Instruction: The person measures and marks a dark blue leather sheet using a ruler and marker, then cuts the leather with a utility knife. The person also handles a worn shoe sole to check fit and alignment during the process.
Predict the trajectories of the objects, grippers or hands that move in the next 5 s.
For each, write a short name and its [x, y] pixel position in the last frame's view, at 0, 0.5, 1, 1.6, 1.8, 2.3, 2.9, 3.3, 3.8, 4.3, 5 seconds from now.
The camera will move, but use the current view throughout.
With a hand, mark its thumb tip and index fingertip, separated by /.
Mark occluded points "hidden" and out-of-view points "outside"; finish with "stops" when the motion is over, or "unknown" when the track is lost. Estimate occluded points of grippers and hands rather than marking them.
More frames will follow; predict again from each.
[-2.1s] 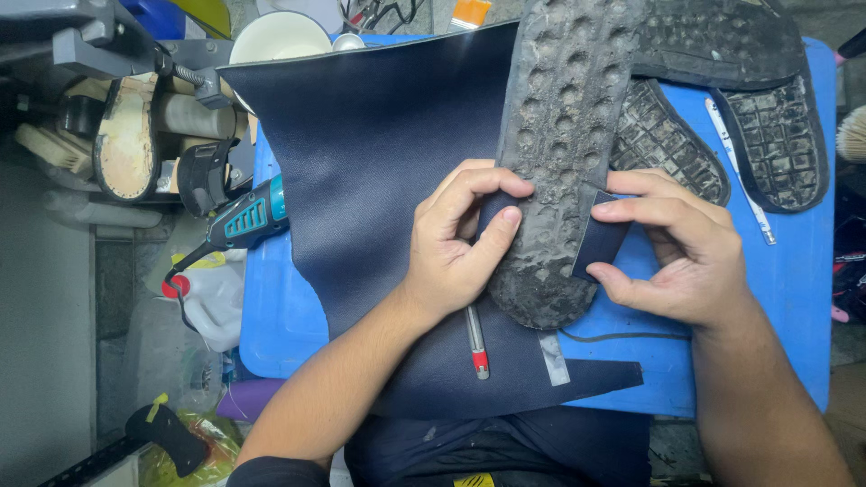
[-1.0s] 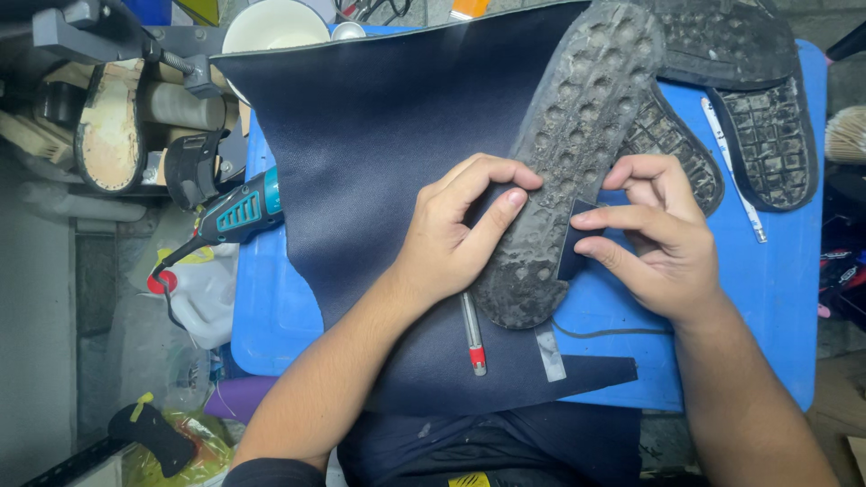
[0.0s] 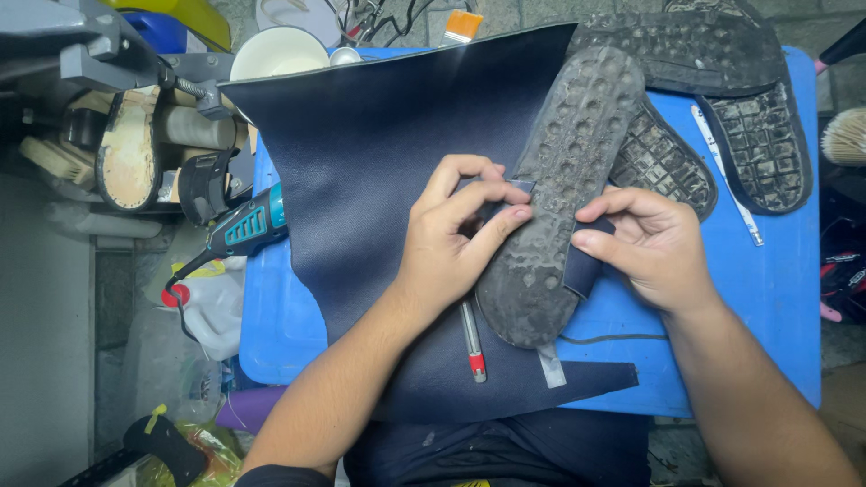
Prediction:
worn black shoe sole: [562, 193] [568, 229] [568, 242] [571, 212] [548, 143] [564, 189] [560, 195] [566, 195] [591, 223] [587, 221] [590, 204]
dark blue leather strap piece: [586, 260] [616, 249] [617, 250] [585, 245] [554, 211] [567, 179] [563, 185] [571, 185] [590, 205] [587, 198] [593, 195]
left hand: [523, 215]/[523, 197] [501, 256]/[536, 227] [516, 258]/[538, 233] [500, 226]/[492, 198] [488, 203]/[483, 182] [529, 229]/[503, 143] [528, 235]/[516, 156] [507, 214]/[519, 173] [532, 223]/[542, 216] [524, 214]/[532, 205] [530, 212]/[542, 201]
right hand: [583, 242]/[583, 215] [609, 225]/[605, 205] [605, 227]/[596, 210] [575, 246]/[586, 204] [577, 241]/[587, 199] [595, 199]/[596, 169] [590, 200]/[586, 174] [592, 197]/[583, 169] [612, 203]/[590, 184] [608, 206]/[594, 180] [616, 199]/[602, 167]

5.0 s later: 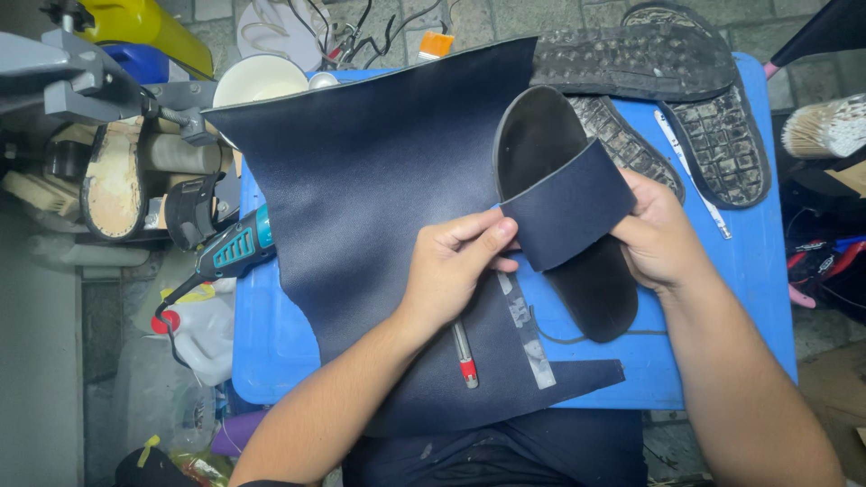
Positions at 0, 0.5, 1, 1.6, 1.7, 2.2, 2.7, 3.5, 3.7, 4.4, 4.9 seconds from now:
worn black shoe sole: [566, 214] [615, 230] [603, 244] [586, 238] [584, 238] [568, 255] [566, 242] [556, 232] [559, 230] [559, 241] [557, 205]
dark blue leather strap piece: [568, 206] [661, 247] [588, 214] [582, 223] [581, 223] [556, 214] [559, 190] [556, 187] [558, 185] [550, 192] [561, 194]
left hand: [509, 225]/[520, 214] [601, 309]/[603, 287] [530, 234]/[544, 233] [531, 243]/[539, 233] [531, 244]/[538, 236] [502, 220]/[497, 205] [512, 230]/[502, 191] [507, 227]/[497, 187] [506, 228]/[498, 186] [508, 226]/[495, 195] [506, 225]/[513, 211]
right hand: [591, 208]/[576, 178] [656, 222]/[618, 200] [613, 218]/[590, 195] [598, 223]/[577, 198] [594, 226]/[573, 200] [569, 235]/[564, 194] [574, 214]/[586, 175] [564, 212]/[586, 166] [570, 210]/[596, 163] [573, 217]/[573, 170] [575, 205]/[603, 150]

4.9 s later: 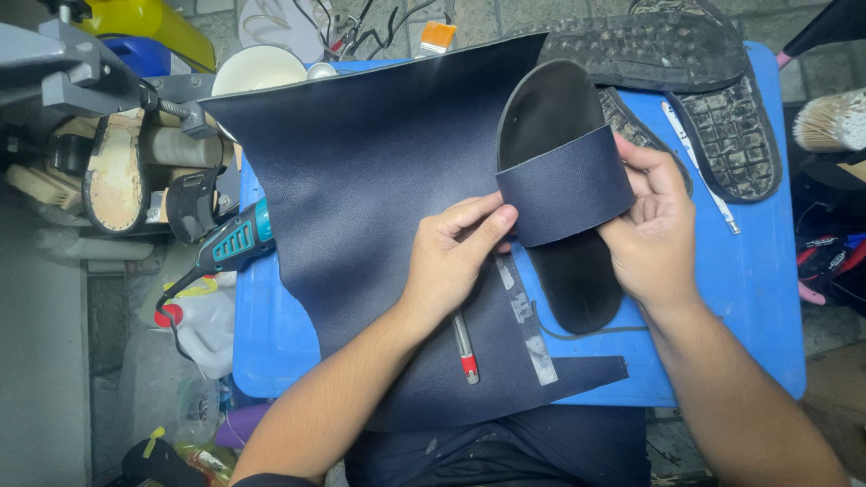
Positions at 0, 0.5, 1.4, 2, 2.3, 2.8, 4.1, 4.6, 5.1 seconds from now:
worn black shoe sole: [562, 198] [561, 240] [579, 220] [602, 140] [539, 184] [520, 202] [512, 203] [513, 204] [516, 197]
dark blue leather strap piece: [566, 187] [622, 246] [603, 239] [517, 218] [563, 261] [550, 266] [544, 257] stops
left hand: [509, 218]/[516, 204] [573, 319]/[565, 226] [526, 280]/[552, 231] [495, 255]/[501, 162] [517, 228]/[512, 198] [503, 217]/[501, 215] [495, 209]/[501, 206] stops
right hand: [580, 198]/[609, 142] [616, 231]/[602, 183] [641, 218]/[637, 214] [607, 224]/[635, 185] [569, 258]/[583, 222] [546, 256]/[553, 237] [534, 292]/[534, 246] [539, 289]/[540, 241] [549, 289]/[545, 245]

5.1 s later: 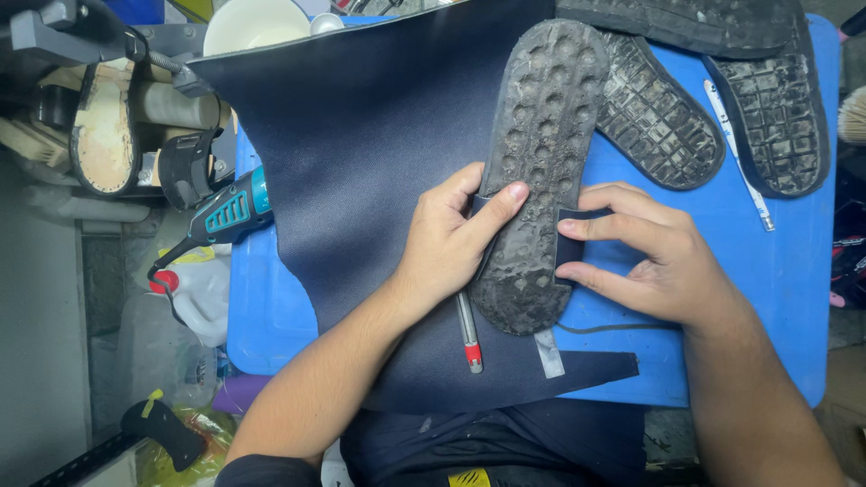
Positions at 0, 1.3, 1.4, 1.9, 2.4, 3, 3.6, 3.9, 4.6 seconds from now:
worn black shoe sole: [540, 176] [599, 139] [607, 139] [608, 149] [603, 156] [596, 166] [593, 168] [578, 174] [566, 170]
dark blue leather strap piece: [571, 243] [519, 201] [525, 197] [522, 201] [525, 219] [517, 227] [517, 234] [508, 240] [500, 234]
left hand: [520, 190]/[527, 187] [498, 217]/[504, 189] [512, 219]/[514, 190] [528, 212]/[530, 189] [522, 220]/[537, 188] [517, 240]/[541, 194] [511, 275]/[524, 219] [508, 278]/[523, 221] [505, 254]/[517, 212]
right hand: [566, 277]/[568, 231] [588, 267]/[607, 221] [594, 265]/[612, 219] [589, 277]/[607, 230] [600, 281]/[622, 229] [607, 283]/[623, 233] [611, 275]/[627, 230] [603, 274]/[616, 229] [583, 243]/[587, 217]

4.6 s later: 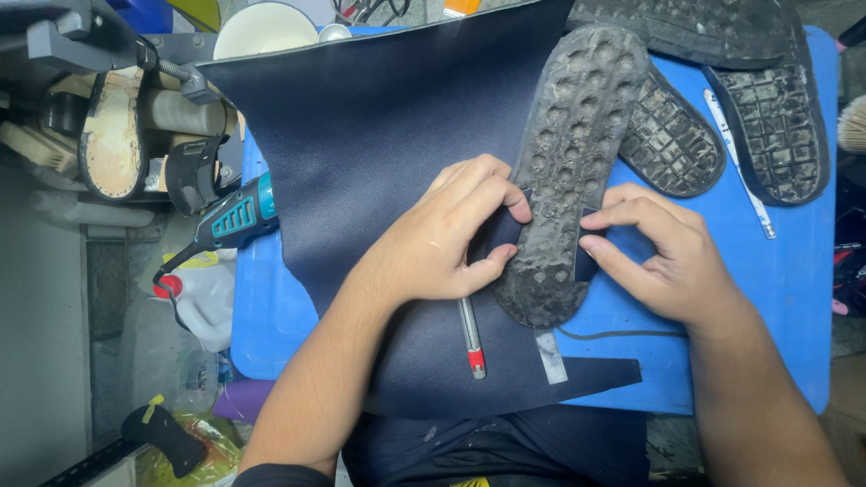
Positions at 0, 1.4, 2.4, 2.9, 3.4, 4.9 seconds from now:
worn black shoe sole: [570, 173] [552, 190] [719, 155] [755, 157] [733, 162] [733, 162]
dark blue leather strap piece: [503, 237] [585, 234] [509, 212] [524, 234] [452, 274] [509, 151]
red and silver utility knife: [471, 338] [471, 338] [471, 338] [471, 338] hidden [640, 293]
left hand: [509, 257]/[520, 215] [505, 267]/[523, 206] [494, 168]/[497, 163] [489, 167]/[509, 167] [481, 187]/[494, 198] [554, 259]/[573, 241]
right hand: [586, 246]/[590, 219] [563, 264]/[581, 214] [777, 147]/[764, 108] [767, 151]/[829, 115] [577, 230]/[579, 211] [627, 298]/[631, 267]

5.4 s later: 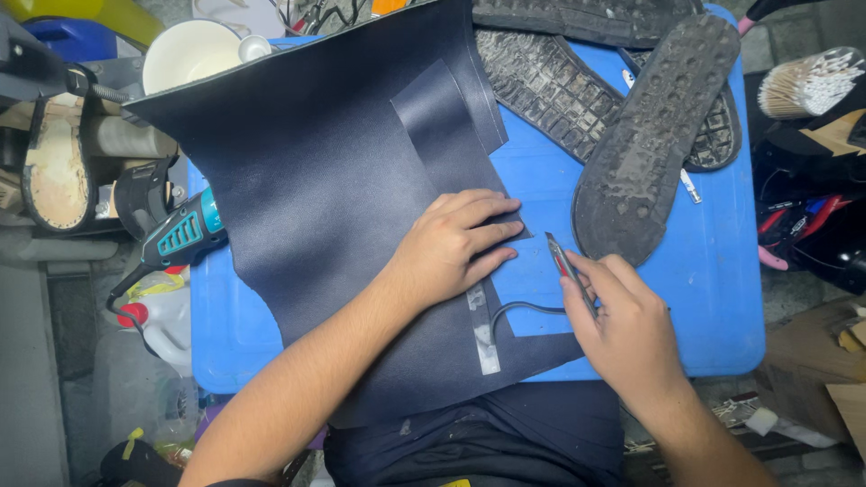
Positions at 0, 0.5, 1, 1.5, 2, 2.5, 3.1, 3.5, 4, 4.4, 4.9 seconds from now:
dark blue leather strap piece: [451, 146] [455, 152] [454, 153] [454, 153] [457, 157] [453, 184] [449, 182] [523, 242] [529, 269] [444, 188] [458, 194]
large dark blue leather sheet: [355, 206] [355, 206] [355, 206] [355, 206] [355, 206] [355, 206] [355, 206] [355, 206] [360, 240] [391, 280] [384, 286]
red and silver utility knife: [571, 275] [563, 280] [562, 280] [558, 281] [573, 285] [588, 281] [513, 214] [581, 278] [584, 283] [509, 237] [514, 232]
short metal ruler: [482, 325] [482, 325] [482, 325] [482, 325] [482, 325] [482, 325] [449, 323] [390, 276] [285, 270] [288, 292] [278, 321]
left hand: [511, 255]/[516, 229] [514, 259]/[529, 241] [512, 261]/[531, 241] [508, 258]/[527, 237] [515, 257]/[517, 244] [451, 259]/[447, 242] [486, 335]/[447, 293] [395, 320]/[389, 298] [306, 290]/[290, 285] [317, 321]/[305, 317] [296, 344]/[278, 343]
right hand: [563, 283]/[569, 252] [557, 288]/[561, 258] [555, 290]/[559, 261] [549, 292]/[551, 263] [562, 293]/[564, 265] [563, 286]/[579, 265] [493, 228]/[509, 193] [560, 279]/[575, 271] [563, 271]/[555, 241] [492, 230]/[490, 184] [499, 234]/[505, 198]

